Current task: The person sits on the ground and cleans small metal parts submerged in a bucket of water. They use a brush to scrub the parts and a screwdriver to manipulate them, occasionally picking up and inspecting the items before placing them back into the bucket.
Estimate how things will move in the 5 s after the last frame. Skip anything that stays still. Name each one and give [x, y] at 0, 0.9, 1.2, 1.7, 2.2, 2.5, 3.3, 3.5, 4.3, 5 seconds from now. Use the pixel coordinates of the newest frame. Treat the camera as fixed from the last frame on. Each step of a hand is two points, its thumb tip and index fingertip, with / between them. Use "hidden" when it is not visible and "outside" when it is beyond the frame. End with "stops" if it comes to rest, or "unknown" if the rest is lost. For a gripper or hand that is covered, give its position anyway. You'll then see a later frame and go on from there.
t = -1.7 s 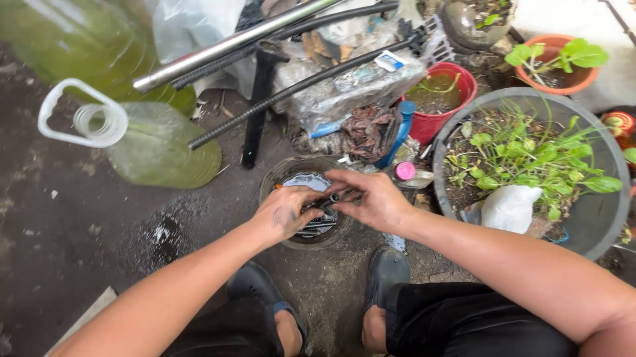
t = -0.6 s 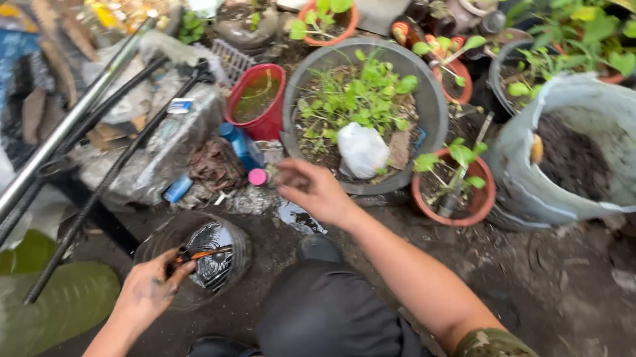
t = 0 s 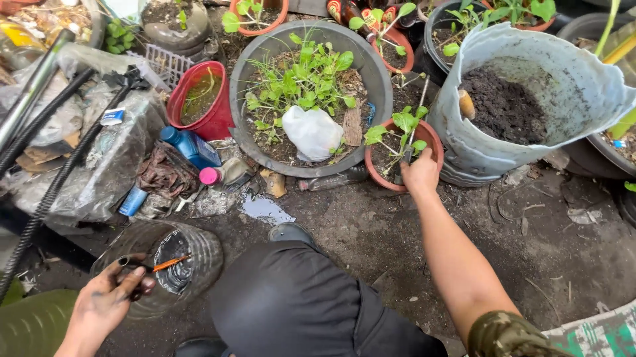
long screwdriver with grey-black handle: [413, 131] [343, 163] [303, 211] [191, 148] [93, 319] [92, 312] [93, 319] [82, 326] outside [24, 334]
short dark metal tube: [133, 264] [156, 271] [161, 259] [110, 268] [72, 261] [86, 256] [86, 257] [81, 261] [45, 273] [95, 241]
left hand: [140, 269]/[146, 260] [169, 268]/[167, 259] [162, 260]/[146, 255] [116, 268]/[100, 279] [64, 261]/[48, 265] [83, 256]/[62, 261] [80, 258]/[60, 249] [76, 246]/[71, 244] [1, 246]/[56, 227] [80, 238]/[95, 220]
right hand: [408, 161]/[424, 155] [360, 195]/[369, 186] [331, 218]/[341, 211] [283, 160]/[266, 127] [253, 270]/[217, 245] [248, 265]/[214, 242] [237, 276]/[209, 245] [227, 282]/[203, 250] [195, 306]/[178, 301] [201, 258]/[189, 266]

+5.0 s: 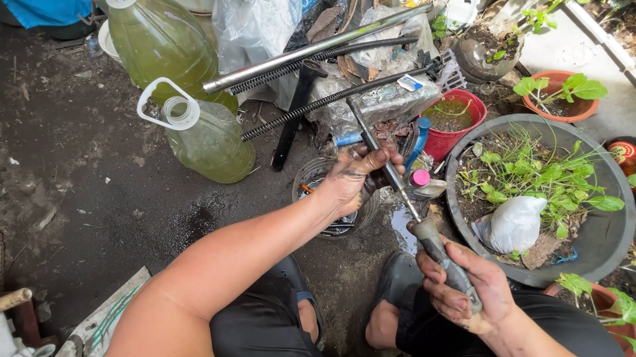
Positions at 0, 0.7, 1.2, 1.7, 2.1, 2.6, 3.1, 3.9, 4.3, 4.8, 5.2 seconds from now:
long screwdriver with grey-black handle: [409, 208] [413, 205] [406, 207] [412, 206] [390, 219] [385, 210] [394, 228] [382, 247] [380, 247] [379, 262] [368, 275]
short dark metal tube: [383, 162] [401, 181] [395, 185] [406, 182] [393, 190] [395, 193] [402, 215] [387, 238] [387, 237] [385, 251] [375, 265]
left hand: [386, 154]/[393, 149] [395, 180]/[405, 163] [402, 187]/[403, 178] [419, 194]/[420, 188] [395, 200]/[398, 199] [393, 211]/[392, 208] [403, 235]/[400, 237] [387, 258]/[383, 254] [383, 257]/[384, 252] [382, 272]/[381, 269] [359, 286]/[365, 278]
right hand: [448, 249]/[422, 241] [434, 240]/[417, 238] [417, 242]/[413, 248] [415, 231]/[409, 232] [400, 246]/[394, 241] [436, 227]/[427, 201] [425, 194]/[413, 201] [393, 214]/[390, 221] [401, 207]/[397, 213] [410, 208]/[406, 214] [423, 212]/[427, 221]

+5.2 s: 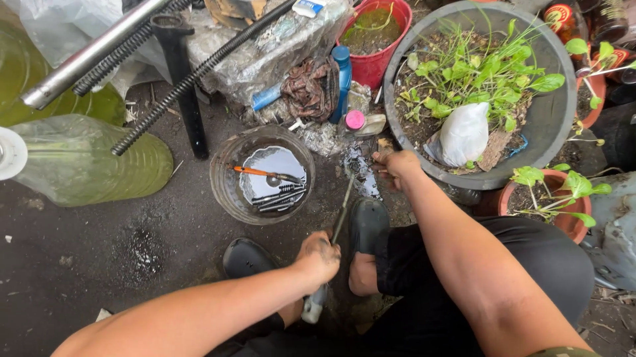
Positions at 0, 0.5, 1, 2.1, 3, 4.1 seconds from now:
long screwdriver with grey-black handle: [333, 238] [326, 228] [324, 215] [270, 182] [366, 140] [452, 72]
short dark metal tube: [338, 226] [330, 211] [328, 197] [261, 157] [181, 106] [357, 150]
left hand: [327, 252]/[331, 242] [331, 229]/[327, 225] [328, 222]/[321, 211] [271, 173]/[274, 162] [174, 109]/[187, 103] [347, 175]/[353, 174]
right hand: [371, 154]/[378, 163] [364, 170]/[366, 156] [354, 153]/[353, 143] [294, 242]/[308, 193] [423, 213]/[429, 132] [491, 153]/[533, 71]

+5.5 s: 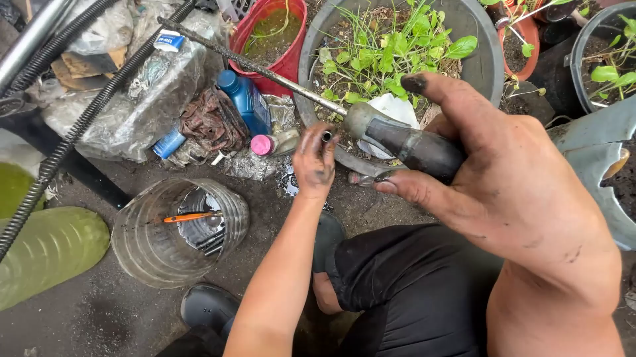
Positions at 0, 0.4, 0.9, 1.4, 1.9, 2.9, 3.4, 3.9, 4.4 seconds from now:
long screwdriver with grey-black handle: [323, 102] [312, 102] [304, 102] [304, 101] [307, 117] [272, 134] [287, 140] [255, 218] [263, 197]
short dark metal tube: [326, 138] [317, 141] [322, 142] [301, 124] [317, 135] [170, 184] [122, 183] [68, 199] [70, 199]
left hand: [333, 137]/[331, 126] [326, 139]/[321, 127] [327, 142]/[326, 138] [307, 125]/[307, 114] [320, 134]/[318, 127] [152, 181]/[180, 175] [92, 185]/[119, 170] [55, 205]/[38, 197] [63, 201]/[53, 187]
right hand: [397, 187]/[422, 83] [383, 184]/[405, 87] [372, 182]/[393, 83] [377, 179]/[390, 84] [369, 185]/[383, 90] [325, 193]/[353, 101] [352, 198]/[366, 113] [332, 259]/[316, 193] [338, 241]/[327, 177]

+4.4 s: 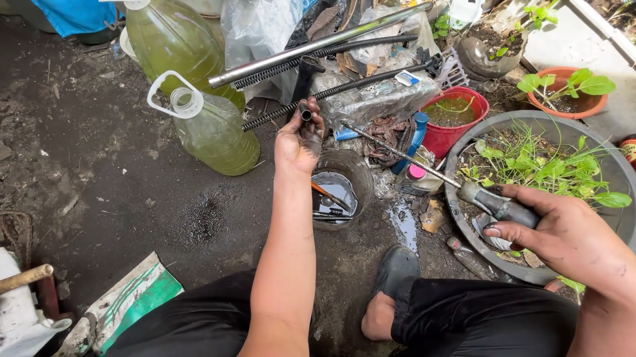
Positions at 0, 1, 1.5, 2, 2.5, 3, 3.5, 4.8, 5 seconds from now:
long screwdriver with grey-black handle: [445, 178] [490, 181] [489, 184] [483, 185] [468, 174] [414, 186] [389, 203] [379, 226] [379, 229]
short dark metal tube: [305, 114] hidden hidden hidden hidden hidden hidden [343, 180] [343, 180]
grey oil bottle with pink cap: [422, 179] [422, 179] [422, 179] [422, 179] [422, 179] [422, 179] [422, 179] [427, 192] [425, 200]
left hand: [302, 112]/[305, 102] [331, 188]/[331, 191] [325, 199]/[329, 201] [321, 194]/[326, 190] [331, 185]/[335, 189] [414, 180]/[405, 198] [392, 211]/[384, 221] [379, 239]/[367, 246] [378, 240]/[368, 250]
right hand: [491, 232]/[500, 191] [525, 236]/[550, 197] [529, 237]/[537, 196] [521, 235]/[539, 201] [488, 211]/[503, 207] [411, 219]/[422, 214] [410, 193]/[412, 204] [388, 198]/[382, 204] [391, 194]/[384, 199]

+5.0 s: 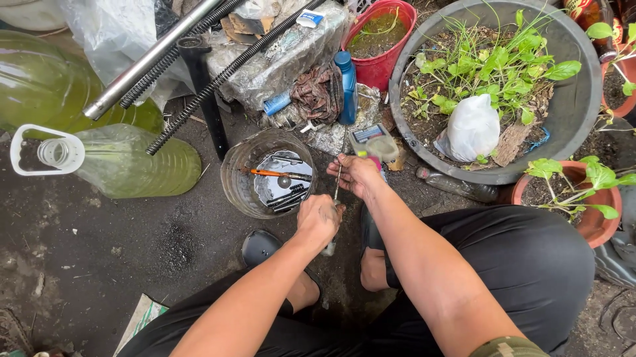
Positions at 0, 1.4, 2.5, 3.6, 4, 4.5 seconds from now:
long screwdriver with grey-black handle: [336, 195] [304, 244] [298, 238] [304, 237] stops
grey oil bottle with pink cap: [375, 145] [373, 158] [377, 160] [379, 127] [375, 141] [353, 146]
left hand: [338, 208]/[332, 220] [304, 239]/[300, 250] [307, 239]/[290, 251] [314, 249]/[291, 236] [306, 248]/[295, 250] [316, 248]/[297, 251]
right hand: [340, 152]/[336, 159] [342, 151]/[347, 155] [391, 178]/[412, 171] [397, 62]/[413, 62] [398, 127]/[414, 140] [349, 168]/[359, 170]

